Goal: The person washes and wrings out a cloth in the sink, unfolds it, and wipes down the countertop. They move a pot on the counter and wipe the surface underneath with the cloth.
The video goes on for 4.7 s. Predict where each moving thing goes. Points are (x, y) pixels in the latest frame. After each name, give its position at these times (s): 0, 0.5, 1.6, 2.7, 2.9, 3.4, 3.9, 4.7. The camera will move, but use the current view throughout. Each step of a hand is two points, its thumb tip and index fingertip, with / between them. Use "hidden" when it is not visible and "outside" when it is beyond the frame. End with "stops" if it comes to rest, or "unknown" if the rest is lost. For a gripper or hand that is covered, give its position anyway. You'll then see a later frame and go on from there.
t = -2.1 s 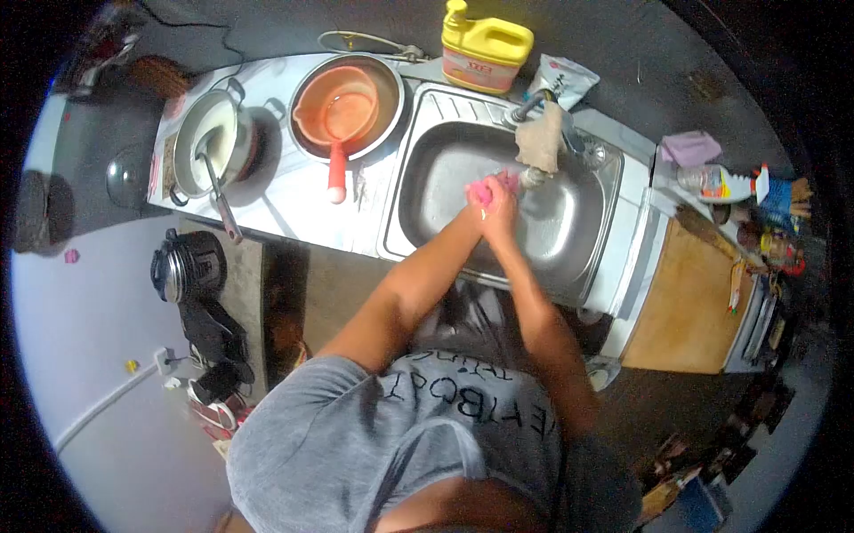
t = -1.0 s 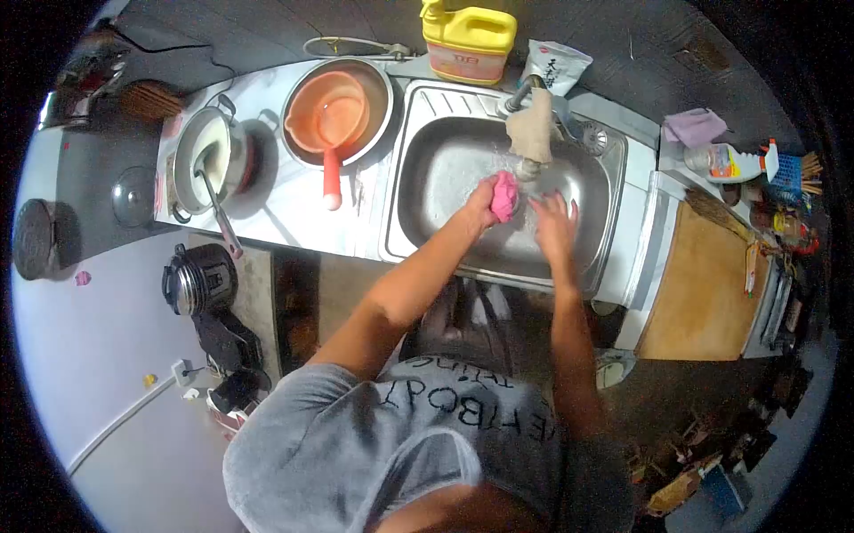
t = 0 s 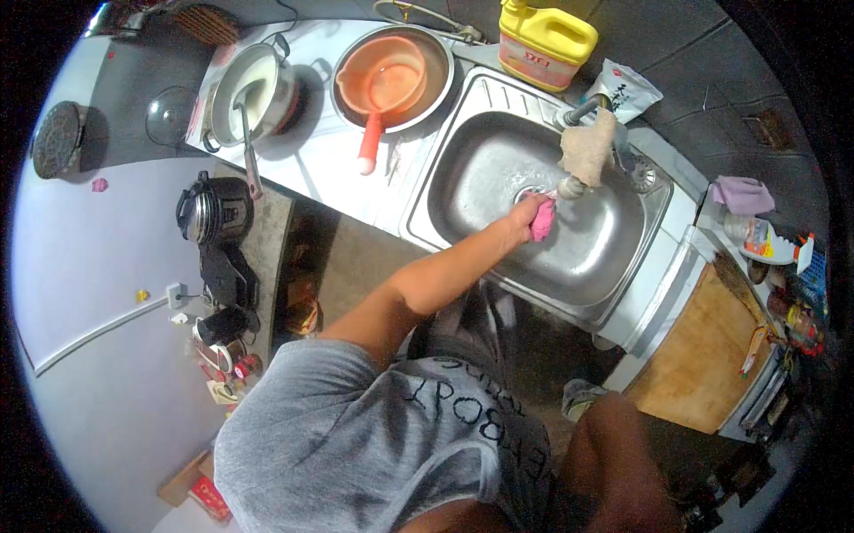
pink cloth: (543, 220) (546, 220) (532, 198) (524, 210) (529, 207) (525, 199) (565, 208) (540, 201)
left hand: (550, 193)/(553, 200) (551, 193)/(554, 201) (525, 170)/(540, 174) (542, 177)/(557, 185) (540, 177)/(557, 184) (541, 176)/(558, 186) (566, 205)/(565, 203) (537, 189)/(551, 175)

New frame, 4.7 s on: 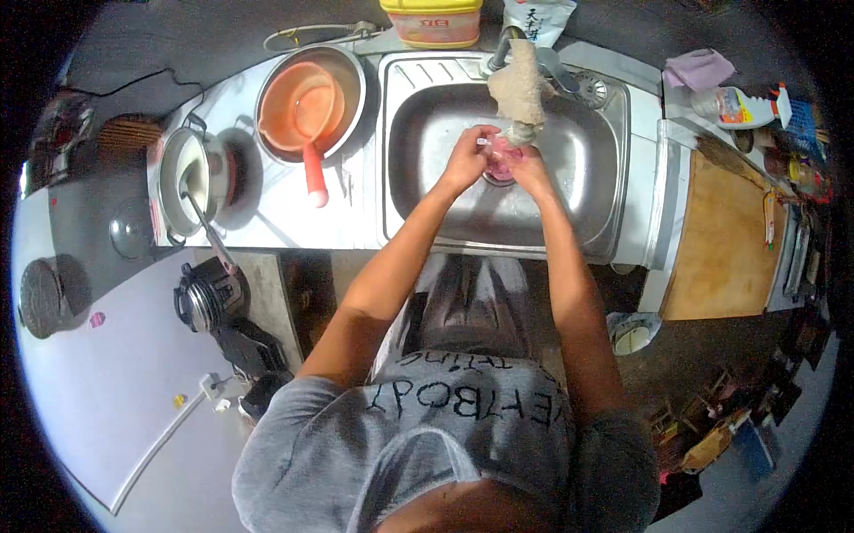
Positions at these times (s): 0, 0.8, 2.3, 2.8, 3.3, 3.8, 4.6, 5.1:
pink cloth: (499, 159) (485, 167) (478, 174) (493, 149) (483, 157) (486, 156) (519, 158) (499, 166)
left hand: (490, 148)/(498, 129) (483, 163)/(482, 147) (475, 171)/(476, 152) (480, 131)/(507, 143) (484, 133)/(502, 148) (467, 128)/(491, 141) (516, 138)/(531, 135) (503, 141)/(508, 146)
right hand: (495, 150)/(495, 141) (546, 198)/(542, 177) (702, 289)/(615, 223) (487, 139)/(490, 131) (472, 150)/(477, 143) (486, 147)/(496, 148) (568, 133)/(580, 124) (505, 139)/(498, 116)

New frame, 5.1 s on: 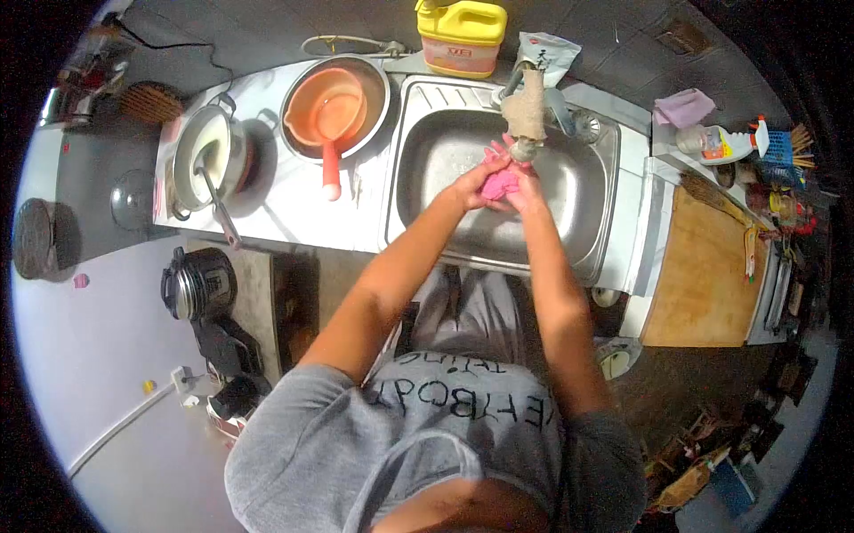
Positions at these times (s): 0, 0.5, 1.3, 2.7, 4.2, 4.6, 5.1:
pink cloth: (500, 184) (510, 187) (489, 211) (476, 182) (416, 339) (328, 343) (259, 341)
left hand: (506, 161)/(509, 168) (520, 205)/(513, 208) (518, 220)/(498, 215) (473, 159)/(476, 173) (395, 339)/(399, 315) (270, 328)/(281, 317) (222, 324)/(224, 320)
right hand: (508, 159)/(504, 140) (504, 136)/(504, 155) (509, 199)/(498, 183) (509, 212)/(506, 202) (429, 325)/(425, 319) (394, 339)/(388, 334) (289, 337)/(289, 331)

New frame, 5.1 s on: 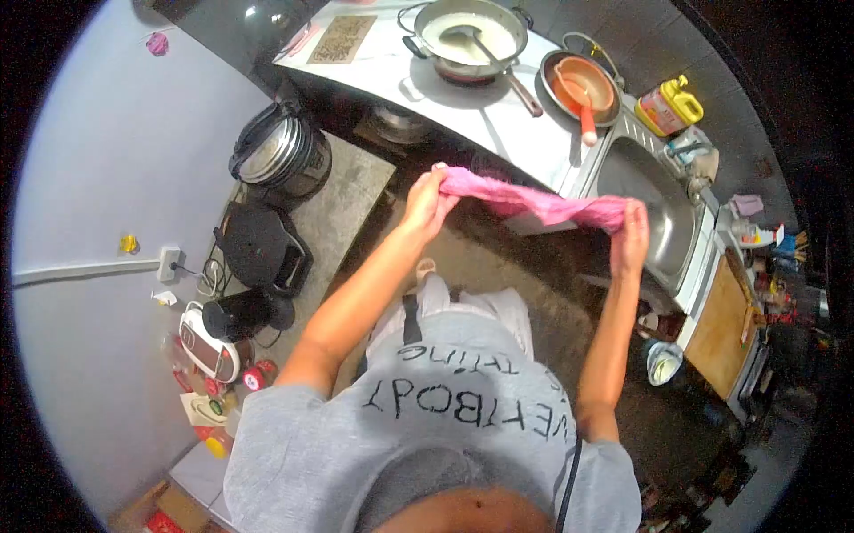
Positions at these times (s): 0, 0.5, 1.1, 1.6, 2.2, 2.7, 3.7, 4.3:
pink cloth: (536, 204) (511, 207) (470, 206) (424, 153) (393, 81) (482, 116) (399, 60) (395, 34)
black power cord: (400, 16) (400, 16) (400, 16) (400, 16) (400, 16) (400, 16) (400, 16) outside
left hand: (445, 171)/(450, 169) (415, 156)/(476, 177) (422, 202)/(411, 182) (379, 123)/(377, 117) (407, 72)/(387, 56) (497, 125)/(485, 110) (405, 50)/(393, 36) (402, 24)/(393, 13)
right hand: (624, 205)/(617, 202) (613, 207)/(607, 186) (538, 209)/(536, 199) (468, 161)/(475, 163) (455, 130)/(450, 129) (508, 148)/(504, 148) outside outside

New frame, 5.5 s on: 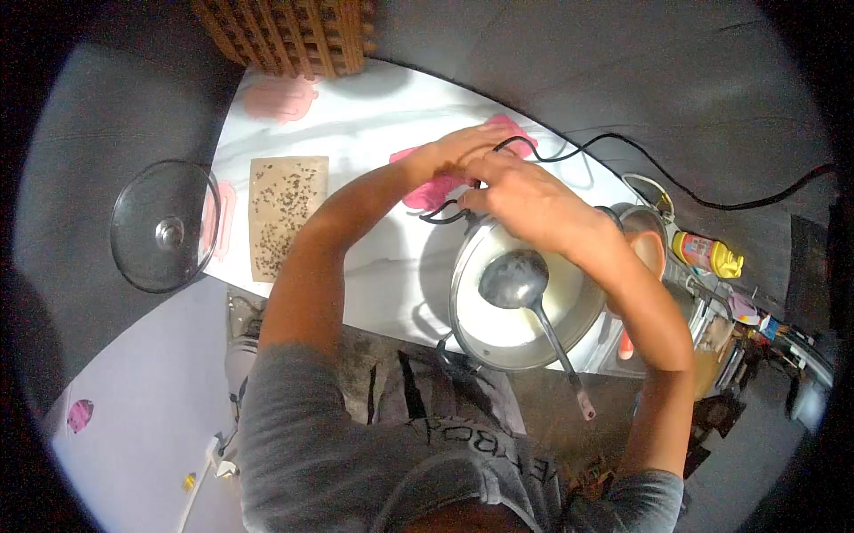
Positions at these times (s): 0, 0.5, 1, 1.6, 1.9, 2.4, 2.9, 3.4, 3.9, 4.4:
pink cloth: (460, 160) (426, 196) (410, 241) (405, 310) (415, 340) (415, 342) (415, 342) (415, 342) (429, 330) (439, 334)
steel pot with black handles: (527, 290) (527, 290) (527, 290) (527, 290) (527, 290) (522, 279) (446, 223) (388, 171) stops
black power cord: (540, 159) (534, 146) (493, 138) (472, 121) (576, 118) stops
left hand: (493, 172)/(519, 144) (448, 215)/(474, 196) (445, 264)/(459, 240) (452, 335)/(450, 299) (434, 365)/(429, 350) (437, 346)/(443, 345) (312, 255)/(326, 272) (260, 171)/(273, 183) (360, 355)/(353, 343) (419, 357)/(415, 348)
right hand: (493, 203)/(468, 199) (504, 196)/(486, 188) (480, 173)/(466, 167) (473, 176)/(451, 161) (615, 232)/(618, 219) (610, 218)/(609, 220) (567, 182)/(564, 196) (511, 162)/(511, 177) (449, 328)/(442, 317) (477, 316)/(473, 312)

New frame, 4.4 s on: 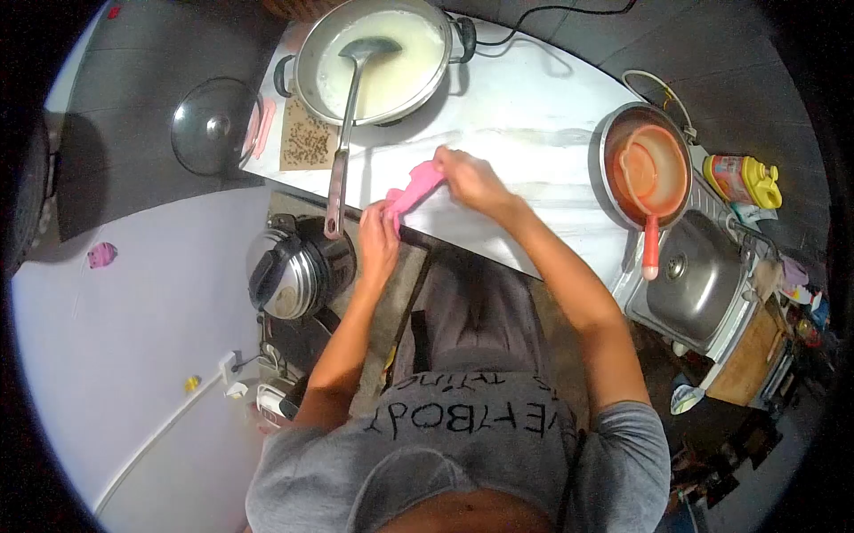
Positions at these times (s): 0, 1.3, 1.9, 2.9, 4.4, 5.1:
pink cloth: (414, 191) (550, 40) (516, 78) (503, 136) (499, 166) (494, 162)
left hand: (392, 210)/(390, 203) (505, 60)/(518, 43) (497, 94)/(498, 72) (472, 156)/(481, 139) (449, 167)/(459, 160) (468, 183)/(470, 171)
right hand: (448, 169)/(445, 167) (583, 61)/(583, 53) (515, 89)/(517, 70) (531, 141)/(518, 129) (547, 159)/(537, 149) (531, 185)/(526, 169)

